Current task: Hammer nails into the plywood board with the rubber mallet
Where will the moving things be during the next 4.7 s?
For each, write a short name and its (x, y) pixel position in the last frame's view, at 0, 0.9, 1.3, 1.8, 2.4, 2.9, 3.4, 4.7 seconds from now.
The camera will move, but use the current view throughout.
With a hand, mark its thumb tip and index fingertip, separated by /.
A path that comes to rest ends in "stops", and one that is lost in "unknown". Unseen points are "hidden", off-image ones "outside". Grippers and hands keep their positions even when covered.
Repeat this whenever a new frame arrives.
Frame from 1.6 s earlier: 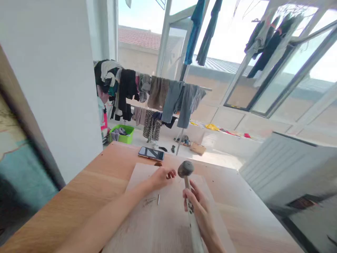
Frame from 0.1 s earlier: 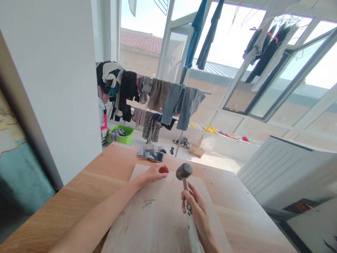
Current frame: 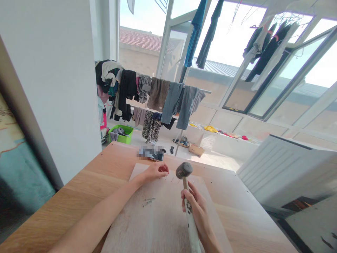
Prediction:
rubber mallet with white handle: (187, 200) (180, 201) stops
steel nail: hidden hidden hidden hidden hidden (153, 201) (160, 175) (160, 177)
left hand: (167, 175)/(167, 173) (167, 180)/(169, 175) (168, 180)/(170, 174) (157, 182)/(159, 175) (150, 200)/(150, 198) (150, 201)/(150, 199) (159, 176)/(160, 176) (161, 179)/(162, 180)
right hand: (184, 188)/(182, 180) (177, 190)/(174, 181) (177, 191)/(173, 182) (179, 191)/(175, 181) (180, 190)/(177, 181) (180, 190)/(178, 181) (180, 191)/(177, 180) (178, 191)/(173, 181)

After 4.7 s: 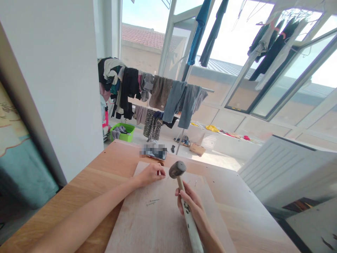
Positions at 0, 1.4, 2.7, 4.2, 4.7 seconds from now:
rubber mallet with white handle: (184, 200) (187, 199) (185, 196) (175, 196) (173, 197)
steel nail: (155, 200) hidden (158, 174) stops
steel nail: (151, 204) (151, 204) (151, 204) hidden (152, 173)
left hand: (164, 177)/(164, 178) (157, 204)/(156, 202) (157, 175)/(158, 175) (148, 187)/(147, 185) (149, 175)/(151, 176)
right hand: (181, 189)/(176, 180) (185, 188)/(179, 180) (181, 183)/(175, 177) (173, 183)/(170, 176) (170, 184)/(167, 176)

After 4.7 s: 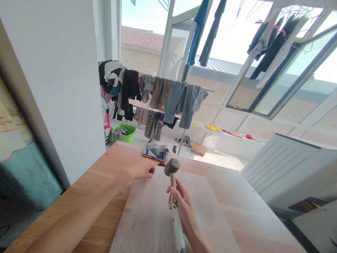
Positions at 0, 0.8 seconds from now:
rubber mallet with white handle: (174, 197) (165, 201)
right hand: (171, 185)/(169, 177) (162, 188)/(160, 177)

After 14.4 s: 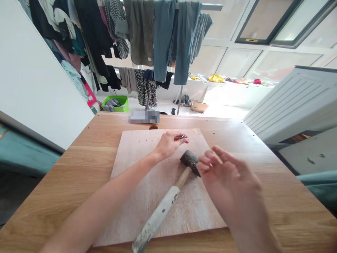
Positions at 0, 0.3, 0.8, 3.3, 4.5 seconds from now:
plywood board: (164, 176) (164, 176) (164, 176) (139, 172) (172, 182)
bunch of steel nails: (181, 137) (153, 154) (145, 165) (105, 163) (155, 169)
left hand: (187, 141)/(189, 139) (158, 156)/(162, 154) (150, 168)/(156, 158) (72, 191)/(77, 178) (149, 182)/(161, 178)

